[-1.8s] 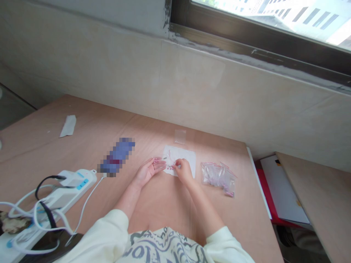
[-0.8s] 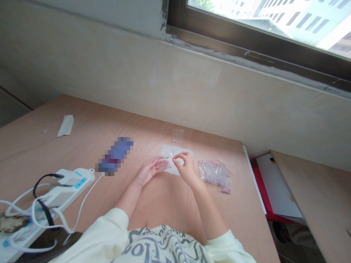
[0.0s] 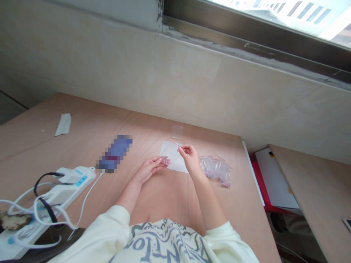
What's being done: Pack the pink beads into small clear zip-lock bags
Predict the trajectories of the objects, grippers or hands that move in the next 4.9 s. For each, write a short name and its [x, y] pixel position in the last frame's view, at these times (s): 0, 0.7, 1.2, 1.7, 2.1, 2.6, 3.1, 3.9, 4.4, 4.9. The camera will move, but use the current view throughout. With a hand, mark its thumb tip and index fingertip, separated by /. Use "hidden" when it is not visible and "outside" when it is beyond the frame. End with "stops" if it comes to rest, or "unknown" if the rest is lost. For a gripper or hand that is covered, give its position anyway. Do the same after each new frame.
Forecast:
small clear zip-lock bag: [171, 153] [170, 155] [172, 155] [170, 155] [169, 159] [170, 160] [172, 161] [227, 177] [224, 169] [223, 174]
left hand: [162, 160]/[167, 157] [163, 161]/[168, 158] [164, 162]/[169, 159] [163, 165]/[169, 161] [169, 153]/[170, 154] [168, 154]/[168, 156] [172, 155]/[172, 159] [155, 154]/[153, 158] [153, 157]/[154, 160] [152, 157]/[153, 162]
right hand: [180, 148]/[181, 148] [177, 148]/[176, 150] [179, 147]/[179, 150] [176, 150]/[177, 151] [174, 153]/[175, 154] [176, 153]/[178, 157] [172, 155]/[175, 158] [232, 176]/[236, 177] [220, 162]/[223, 160] [172, 136]/[171, 134]

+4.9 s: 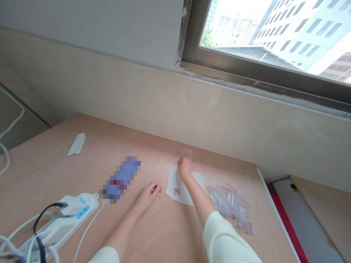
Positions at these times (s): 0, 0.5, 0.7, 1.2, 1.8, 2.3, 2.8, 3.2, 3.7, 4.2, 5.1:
small clear zip-lock bag: [186, 155] [180, 183] [182, 187] [180, 192] [178, 189] [175, 192] [170, 189] stops
left hand: [160, 187]/[161, 192] [171, 185]/[173, 182] [177, 188]/[175, 188] [182, 193]/[177, 194] [176, 187]/[173, 189] [172, 193]/[180, 178] [172, 200]/[173, 182] [172, 200]/[172, 184] stops
right hand: [181, 162]/[180, 159] [187, 179]/[186, 179] [190, 182]/[191, 180] [180, 188]/[180, 192] [184, 190]/[185, 195] [182, 193]/[182, 197] [182, 197]/[181, 195] [179, 192]/[178, 192] [180, 196]/[177, 196] [178, 197]/[174, 196] [179, 189]/[176, 189]

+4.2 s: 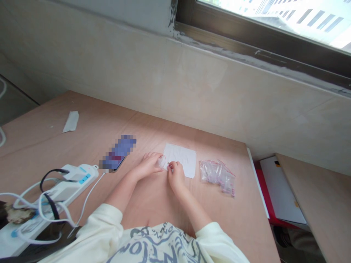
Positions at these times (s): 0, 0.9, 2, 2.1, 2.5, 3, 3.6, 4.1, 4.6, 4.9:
small clear zip-lock bag: [162, 162] [164, 162] [163, 161] [163, 161] [165, 161] [170, 168] [173, 167] [173, 171] [235, 180] [231, 182]
bunch of pink beads: [168, 167] [169, 164] hidden hidden hidden [168, 177] hidden hidden hidden hidden
left hand: [163, 170]/[164, 157] [163, 169]/[164, 158] [164, 169]/[165, 157] [164, 169]/[165, 157] [167, 167]/[166, 153] [167, 158]/[167, 159] [171, 161]/[171, 165] [176, 164]/[174, 169] [162, 161]/[162, 164] [162, 167]/[165, 165]
right hand: [171, 168]/[168, 167] [172, 162]/[170, 162] [174, 165]/[172, 164] [174, 164]/[172, 165] [167, 164]/[167, 162] [179, 162]/[180, 163] [177, 163]/[177, 165] [177, 163]/[176, 165] [236, 175]/[236, 176] [235, 179]/[239, 180]

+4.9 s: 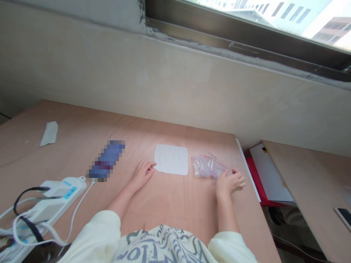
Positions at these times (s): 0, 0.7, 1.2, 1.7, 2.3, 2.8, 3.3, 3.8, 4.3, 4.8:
left hand: [154, 169]/[156, 166] [151, 170]/[152, 173] stops
right hand: [225, 170]/[229, 170] [185, 174]/[184, 176] [185, 173]/[184, 177] [185, 173]/[183, 179] [184, 173]/[183, 180] [185, 173]/[183, 179] [185, 173]/[184, 180] [185, 173]/[184, 180] [206, 171]/[206, 171] [225, 179]/[224, 176]

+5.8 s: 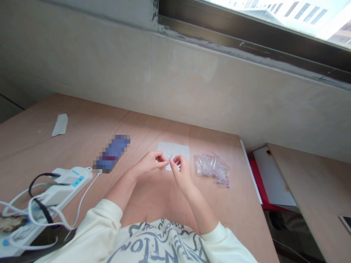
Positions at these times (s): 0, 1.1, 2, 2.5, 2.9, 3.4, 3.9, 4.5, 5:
small clear zip-lock bag: [171, 164] [169, 164] [170, 159] [164, 160] [162, 161] [163, 159] [163, 157] [156, 151] [156, 153]
left hand: [170, 163]/[165, 164] [171, 163]/[169, 168] [165, 158]/[163, 162] [158, 157]/[156, 161] [156, 159]/[154, 161] [158, 156]/[154, 158] [158, 154]/[155, 156] [149, 154]/[148, 156] [149, 153]/[148, 156]

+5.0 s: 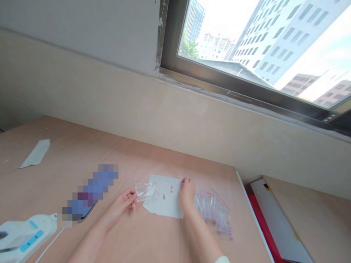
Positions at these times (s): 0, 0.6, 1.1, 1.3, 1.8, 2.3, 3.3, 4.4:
small clear zip-lock bag: [147, 192] [147, 192] [147, 190] [148, 191] [147, 190] [147, 190] [147, 190] [156, 221]
left hand: [139, 194]/[137, 196] [139, 194]/[137, 197] [139, 191]/[138, 196] [139, 190]/[138, 196] [138, 190]/[137, 196] [138, 191]/[137, 195] [139, 193]/[137, 195] [155, 203]/[156, 203]
right hand: [185, 183]/[181, 181] [179, 171]/[178, 168] [169, 151]/[171, 151] [170, 149]/[171, 149] [170, 148]/[173, 148] [171, 149]/[170, 150] [190, 177]/[187, 177] [167, 205]/[168, 211]

